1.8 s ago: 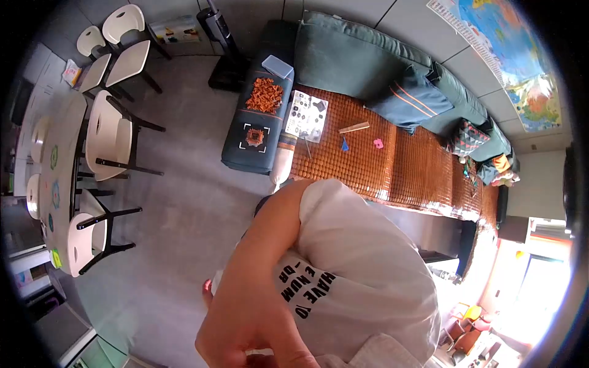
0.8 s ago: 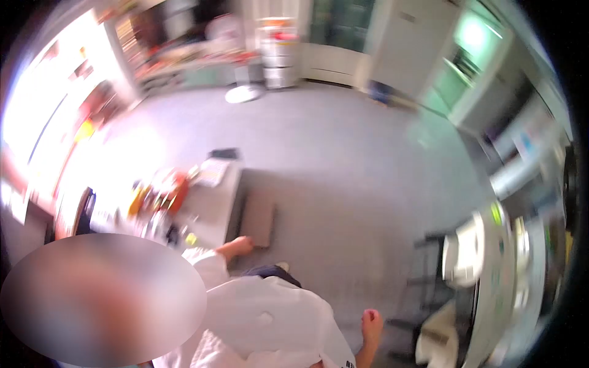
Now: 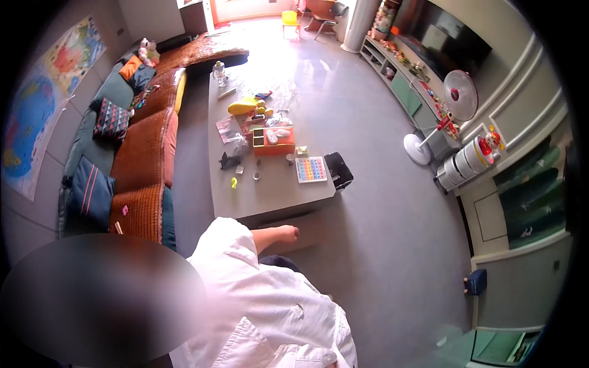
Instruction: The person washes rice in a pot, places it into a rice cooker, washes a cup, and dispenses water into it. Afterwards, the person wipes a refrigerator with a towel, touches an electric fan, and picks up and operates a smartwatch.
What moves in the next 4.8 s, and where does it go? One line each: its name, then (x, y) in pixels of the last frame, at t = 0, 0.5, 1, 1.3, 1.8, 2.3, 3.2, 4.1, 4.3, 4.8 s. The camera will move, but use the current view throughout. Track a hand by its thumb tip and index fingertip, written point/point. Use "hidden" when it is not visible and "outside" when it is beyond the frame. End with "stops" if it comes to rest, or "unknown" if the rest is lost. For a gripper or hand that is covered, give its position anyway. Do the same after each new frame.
blue smartwatch: hidden hidden (225, 77) (225, 77) (225, 77) (225, 77) (223, 77) (282, 46) (295, 39) (310, 35)
left hand: (293, 239)/(297, 237) (342, 247)/(342, 246) (366, 165)/(364, 166) (364, 129)/(362, 129) (356, 128)/(353, 130) (299, 88)/(296, 90) (307, 61)/(307, 67) (285, 41)/(280, 38) (298, 34)/(295, 29) (314, 31)/(315, 24)
right hand: (337, 344)/(335, 346) (415, 311)/(414, 313) (443, 214)/(442, 217) (445, 195)/(445, 198) (397, 81)/(398, 83) (316, 58)/(316, 60) (226, 73)/(224, 72) (283, 37)/(280, 37) (296, 29)/(294, 28) (310, 25)/(310, 22)

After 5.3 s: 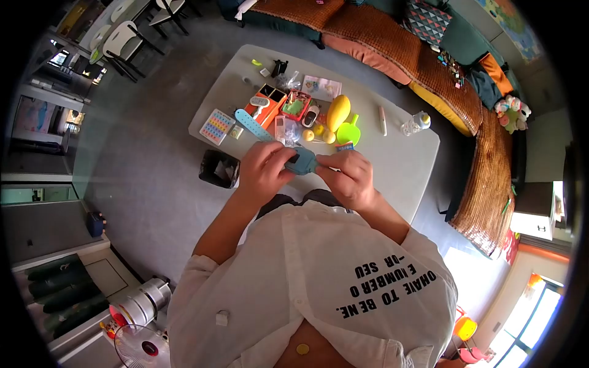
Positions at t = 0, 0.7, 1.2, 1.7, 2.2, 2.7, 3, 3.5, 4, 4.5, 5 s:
blue smartwatch: (301, 161) (321, 151) (313, 156) (217, 198) (140, 253) (104, 223) (84, 189) (81, 119) (92, 61) (113, 20) outside
left hand: (291, 168)/(291, 153) (315, 152)/(317, 154) (302, 148)/(315, 153) (194, 212)/(199, 190) (124, 272)/(120, 262) (89, 233)/(92, 229) (72, 191)/(74, 190) (72, 119)/(75, 117) (85, 58)/(86, 59) (107, 18)/(109, 18) outside
right hand: (324, 177)/(321, 169) (334, 134)/(334, 128) (320, 132)/(316, 124) (234, 202)/(224, 192) (140, 259)/(130, 256) (102, 228)/(99, 224) (81, 187)/(79, 184) (76, 120)/(77, 118) (85, 60)/(87, 61) (107, 18)/(108, 20) outside

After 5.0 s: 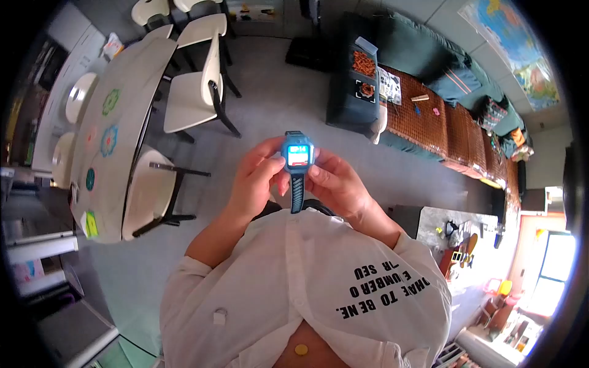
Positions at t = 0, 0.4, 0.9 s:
blue smartwatch: (297, 155) (309, 90) (337, 83)
left hand: (280, 159)/(295, 145) (313, 94)/(305, 80) (335, 88)/(333, 76)
right hand: (313, 165)/(299, 160) (322, 97)/(312, 96) (352, 88)/(341, 86)

